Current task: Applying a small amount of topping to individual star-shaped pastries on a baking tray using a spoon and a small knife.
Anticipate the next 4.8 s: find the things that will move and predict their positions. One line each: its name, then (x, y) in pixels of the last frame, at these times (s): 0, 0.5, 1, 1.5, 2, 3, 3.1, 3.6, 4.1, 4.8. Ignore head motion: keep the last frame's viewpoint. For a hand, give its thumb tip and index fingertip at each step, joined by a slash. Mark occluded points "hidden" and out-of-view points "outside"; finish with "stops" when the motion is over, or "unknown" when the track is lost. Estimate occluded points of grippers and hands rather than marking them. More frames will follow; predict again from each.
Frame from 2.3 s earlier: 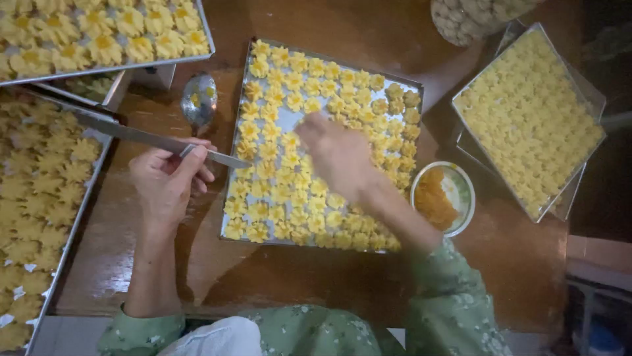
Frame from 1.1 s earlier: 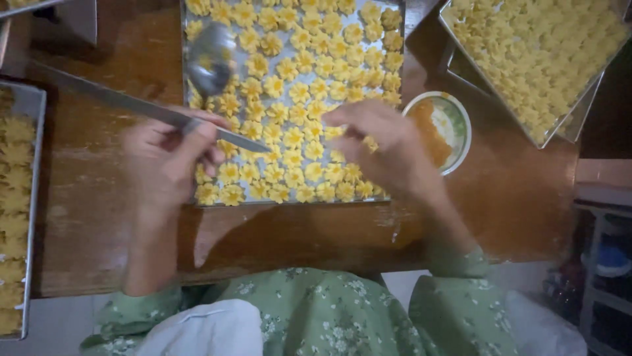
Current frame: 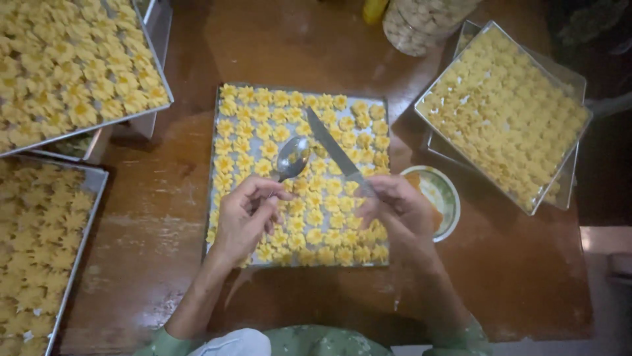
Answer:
metal spoon: (287, 167) (269, 164) (260, 159) (255, 155) (247, 155) (241, 157) (242, 157) (243, 158) (223, 151) (239, 157)
small knife: (346, 164) (339, 175) (315, 167) (317, 162) (302, 159) (300, 165) (301, 163) (300, 164) (305, 158) (299, 163)
left hand: (276, 197)/(282, 188) (253, 194)/(254, 176) (249, 190)/(250, 177) (248, 182)/(247, 174) (231, 184)/(238, 174) (228, 187)/(232, 174) (229, 186)/(233, 175) (235, 185)/(236, 177) (222, 182)/(220, 173) (229, 187)/(232, 175)
right hand: (370, 201)/(367, 179) (368, 191)/(358, 187) (354, 175)/(335, 172) (348, 177)/(341, 170) (347, 175)/(321, 169) (342, 177)/(322, 170) (341, 177)/(323, 167) (337, 177)/(319, 168) (340, 172)/(331, 168) (336, 179)/(319, 166)

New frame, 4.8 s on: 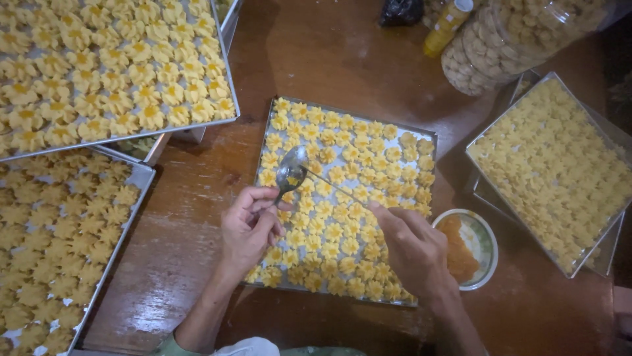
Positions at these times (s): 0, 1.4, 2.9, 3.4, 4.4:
small knife: (352, 197) (382, 187) (425, 177) (418, 170) (421, 168)
right hand: (385, 219)/(375, 206) (412, 212)/(399, 208) (453, 200)/(442, 188) (447, 190)/(437, 178) (446, 186)/(436, 171)

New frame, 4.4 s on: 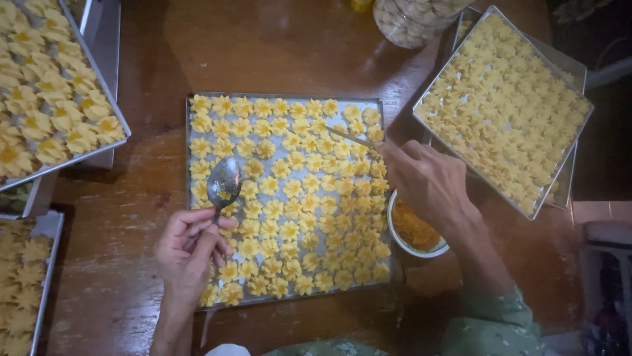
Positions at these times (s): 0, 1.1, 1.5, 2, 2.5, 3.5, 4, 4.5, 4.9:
metal spoon: (221, 193) (236, 197) (272, 209) (278, 210) (279, 214) (273, 220) (261, 222) (235, 217) (243, 218)
small knife: (365, 143) (424, 161) (395, 210) (356, 237) (349, 226) (346, 222) (317, 230) (318, 238) (318, 236)
left hand: (214, 226)/(214, 217) (228, 229)/(227, 222) (261, 239)/(263, 230) (264, 239)/(266, 233) (263, 244)/(268, 231) (257, 250)/(262, 240) (252, 255)/(253, 246) (226, 250)/(226, 244) (232, 252)/(234, 242)
right hand: (394, 158)/(381, 144) (464, 195)/(449, 174) (436, 232)/(419, 225) (398, 249)/(380, 244) (392, 250)/(371, 239) (380, 240)/(372, 235) (347, 254)/(341, 237) (361, 249)/(343, 250) (360, 249)/(340, 251)

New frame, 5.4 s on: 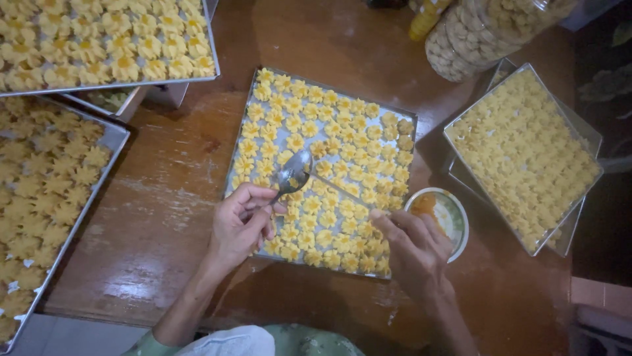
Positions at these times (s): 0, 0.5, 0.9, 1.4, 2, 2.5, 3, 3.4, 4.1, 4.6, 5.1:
metal spoon: (289, 181) (297, 189) (292, 195) (283, 191) (276, 182) (275, 181) (272, 180) (273, 179) (274, 180) (293, 191) (337, 196)
small knife: (357, 200) (364, 193) (392, 193) (402, 192) (393, 184) (386, 179) (388, 179) (388, 180) (431, 175) (456, 193) (417, 224)
left hand: (268, 206)/(274, 198) (272, 211)/(279, 204) (270, 220)/(278, 206) (264, 215)/(267, 202) (259, 207)/(262, 198) (258, 206)/(260, 197) (255, 206)/(258, 197) (255, 203)/(261, 194) (258, 207)/(258, 197) (275, 215)/(277, 207) (315, 220)/(321, 206)
right hand: (394, 222)/(374, 215) (398, 212)/(383, 209) (416, 223)/(406, 213) (429, 225)/(419, 216) (421, 204)/(405, 193) (420, 199)/(399, 186) (419, 202)/(402, 188) (419, 206)/(402, 188) (459, 212)/(450, 197) (476, 228)/(474, 214) (445, 249)/(439, 241)

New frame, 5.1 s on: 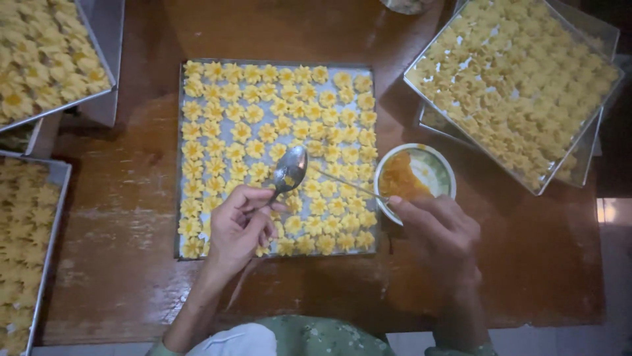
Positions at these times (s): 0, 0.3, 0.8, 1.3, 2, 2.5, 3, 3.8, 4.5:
metal spoon: (286, 179) (285, 179) (274, 178) (247, 175) (221, 176) (223, 178) (221, 184) (183, 187) (195, 191)
small knife: (367, 192) (354, 207) (337, 199) (295, 196) (263, 183) (273, 179) (297, 169) (332, 197) (335, 234)
left hand: (268, 209)/(271, 194) (266, 207)/(270, 198) (256, 208)/(260, 198) (232, 206)/(235, 198) (209, 210)/(211, 201) (211, 210)/(213, 202) (208, 219)/(209, 204) (178, 222)/(172, 206) (188, 226)/(183, 211)
right hand: (403, 214)/(392, 207) (382, 220)/(376, 214) (365, 219)/(361, 211) (331, 208)/(318, 205) (307, 196)/(288, 189) (316, 185)/(293, 187) (328, 185)/(317, 182) (358, 207)/(342, 205) (367, 244)/(359, 246)

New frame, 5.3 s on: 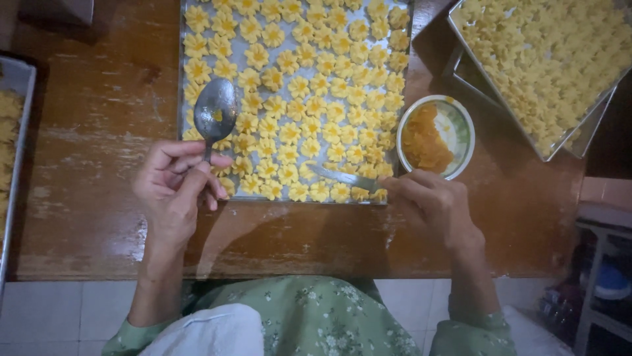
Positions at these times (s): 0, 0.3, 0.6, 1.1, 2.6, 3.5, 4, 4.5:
small knife: (360, 182) (363, 185) (367, 189) (365, 192) (362, 203) stops
right hand: (394, 189)/(389, 192) (395, 192)/(392, 195) (399, 195)/(399, 202) (393, 200)/(381, 193) (391, 209)/(377, 209) (399, 217)/(385, 207) stops

